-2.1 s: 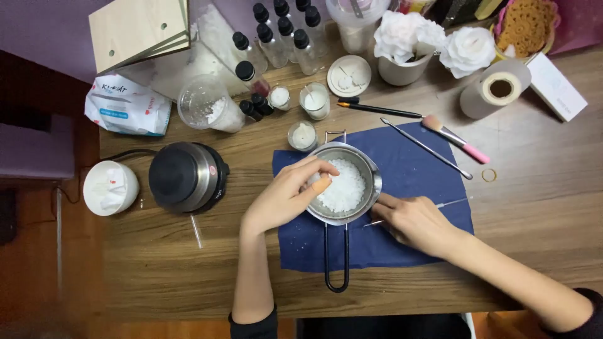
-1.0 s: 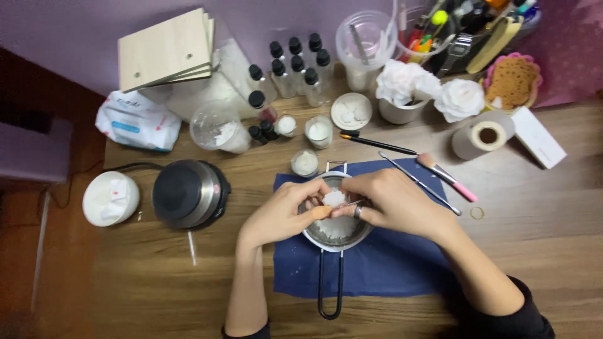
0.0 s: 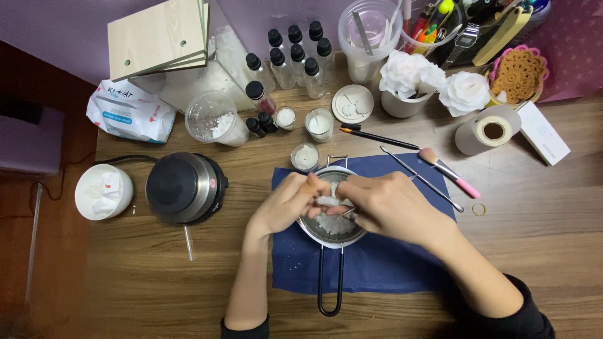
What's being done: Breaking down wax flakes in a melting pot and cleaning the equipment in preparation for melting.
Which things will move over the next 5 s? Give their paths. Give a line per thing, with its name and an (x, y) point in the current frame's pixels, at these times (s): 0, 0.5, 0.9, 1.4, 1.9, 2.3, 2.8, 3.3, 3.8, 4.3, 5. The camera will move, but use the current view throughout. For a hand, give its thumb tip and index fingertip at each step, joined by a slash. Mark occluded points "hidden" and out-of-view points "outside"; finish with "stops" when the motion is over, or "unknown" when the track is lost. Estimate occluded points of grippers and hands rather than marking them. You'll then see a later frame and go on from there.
thin metal spatula tool: (363, 206) (353, 195) (359, 202) (358, 201) (358, 197) (358, 198) hidden hidden hidden (366, 199) (394, 208)
white wax chunk: (328, 201) (332, 194) (335, 200) (330, 200) (331, 197) (339, 198) (331, 195) (334, 199) (333, 194) (332, 198) (313, 198)
left hand: (321, 175)/(320, 217) (333, 164)/(323, 195) (328, 169)/(321, 208) (322, 167)/(319, 208) (321, 164)/(320, 206) (336, 170)/(323, 204) (327, 165)/(312, 199) (338, 172)/(317, 209) (333, 164)/(324, 206) (339, 171)/(331, 205) (315, 160)/(320, 201)
right hand: (348, 210)/(349, 204) (330, 208)/(341, 197) (330, 207)/(347, 213) (329, 201)/(343, 216) (328, 214)/(333, 199) (326, 211)/(357, 212) (332, 210)/(344, 213) (328, 213)/(343, 203) (327, 204)/(339, 201) (331, 215)/(337, 207) (363, 207)/(329, 189)

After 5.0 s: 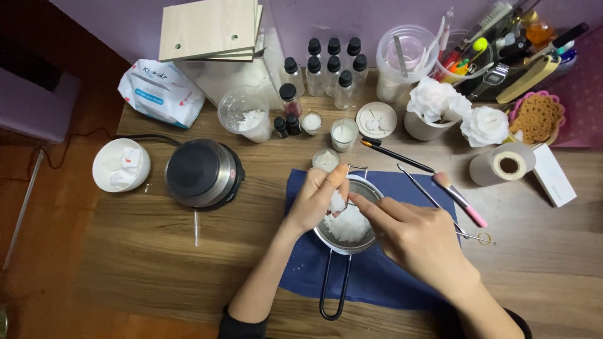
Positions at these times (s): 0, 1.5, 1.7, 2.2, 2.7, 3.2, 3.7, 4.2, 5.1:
thin metal spatula tool: (415, 222) (372, 242) (372, 245) (368, 248) (366, 249) (409, 225) (426, 221) (404, 224) (424, 217)
white wax chunk: (336, 202) (320, 193) (321, 193) (323, 199) (326, 200) (326, 203) (340, 203) (336, 203) (329, 203)
left hand: (345, 165)/(342, 205) (300, 166)/(327, 181) (302, 166)/(336, 193) (305, 170)/(335, 204) (307, 170)/(340, 203) (303, 157)/(343, 145) (340, 170)/(374, 175) (310, 169)/(339, 199) (312, 166)/(335, 175)
right hand: (382, 218)/(353, 195) (362, 230)/(348, 210) (357, 232)/(348, 214) (357, 232)/(344, 215) (355, 233)/(341, 208) (388, 224)/(365, 210) (390, 224)/(385, 216) (373, 232)/(376, 230) (373, 215)/(392, 220)

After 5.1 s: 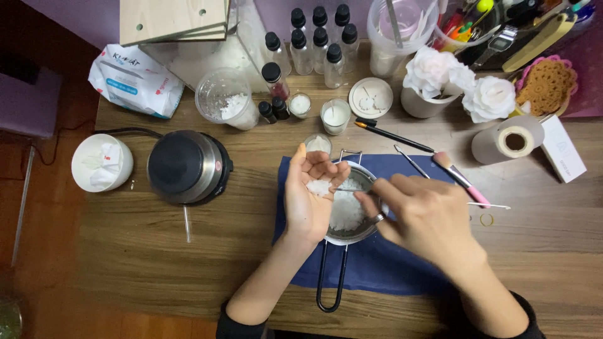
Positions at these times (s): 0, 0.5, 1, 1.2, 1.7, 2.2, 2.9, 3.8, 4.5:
thin metal spatula tool: (419, 198) (408, 208) (401, 210) (402, 210) (402, 191) (401, 188) (394, 202) (401, 182) (396, 191)
white wax chunk: (319, 187) (325, 190) (323, 186) (325, 186) (324, 185) (324, 183) (340, 199) (359, 173) (323, 189)
left hand: (299, 149)/(325, 157) (305, 149)/(337, 160) (305, 147)/(339, 151) (307, 147)/(343, 151) (308, 142)/(346, 146) (304, 142)/(346, 143) (313, 145)/(369, 125) (360, 173)/(358, 196) (325, 195)/(330, 185)
right hand: (365, 199)/(385, 203) (364, 206)/(372, 203) (359, 198)/(365, 200) (359, 203)/(366, 206) (356, 191)/(369, 197) (356, 189)/(368, 191) (354, 208)/(348, 193) (358, 180)/(361, 173) (352, 200)/(350, 176)

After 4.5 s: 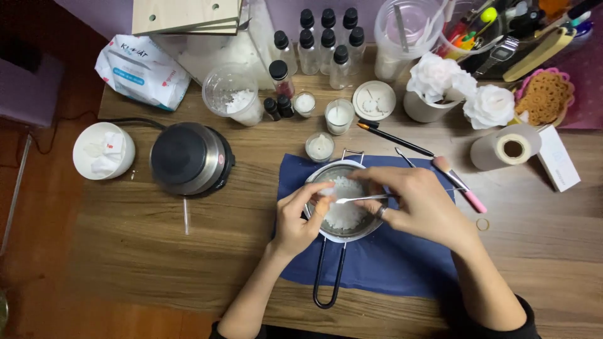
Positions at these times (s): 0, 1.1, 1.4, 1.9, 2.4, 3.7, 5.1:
steel melting pot with black handle: (345, 202) (345, 202) (345, 202) (345, 202) (345, 202) (345, 202) (175, 215)
thin metal spatula tool: (400, 195) (389, 194) (388, 194) (381, 198) (376, 200) (382, 198) (217, 177)
left hand: (329, 196)/(334, 186) (333, 199)/(342, 187) (323, 193)/(333, 186) (326, 193)/(334, 175) (326, 194)/(335, 188) (311, 211)/(316, 219) (188, 300)/(209, 275)
right hand: (356, 202)/(355, 179) (350, 210)/(351, 201) (349, 204)/(345, 200) (347, 196)/(348, 199) (351, 207)/(354, 205) (355, 205)/(351, 203) (167, 185)/(223, 191)

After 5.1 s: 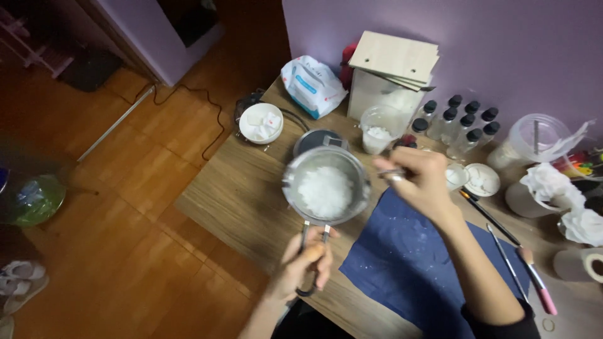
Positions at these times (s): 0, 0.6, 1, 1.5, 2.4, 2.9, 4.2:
steel melting pot with black handle: (326, 186) (296, 160) (278, 161) (292, 196) (286, 211) (262, 207) hidden
thin metal spatula tool: (410, 170) (357, 193) (369, 187) (370, 183) (354, 186) (348, 183) (404, 261)
left hand: (325, 246)/(338, 238) (282, 211)/(306, 203) (267, 212)/(289, 204) (273, 248)/(294, 242) (268, 267)/(289, 259) (248, 265)/(270, 253) unknown
right hand: (376, 161)/(400, 182) (337, 190)/(345, 189) (340, 189)/(352, 187) (336, 185)/(355, 187) (343, 170)/(320, 155) (339, 168)/(318, 154) (398, 258)/(400, 254)

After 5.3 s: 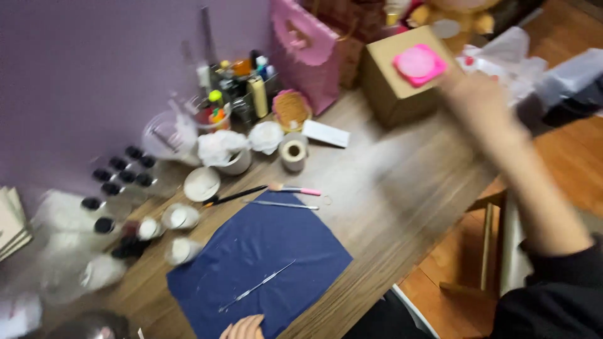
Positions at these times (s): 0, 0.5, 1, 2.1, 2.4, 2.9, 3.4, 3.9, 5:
right hand: (451, 90)/(449, 90) (516, 31)/(528, 19) (416, 12)/outside outside/(105, 337) outside outside outside outside outside

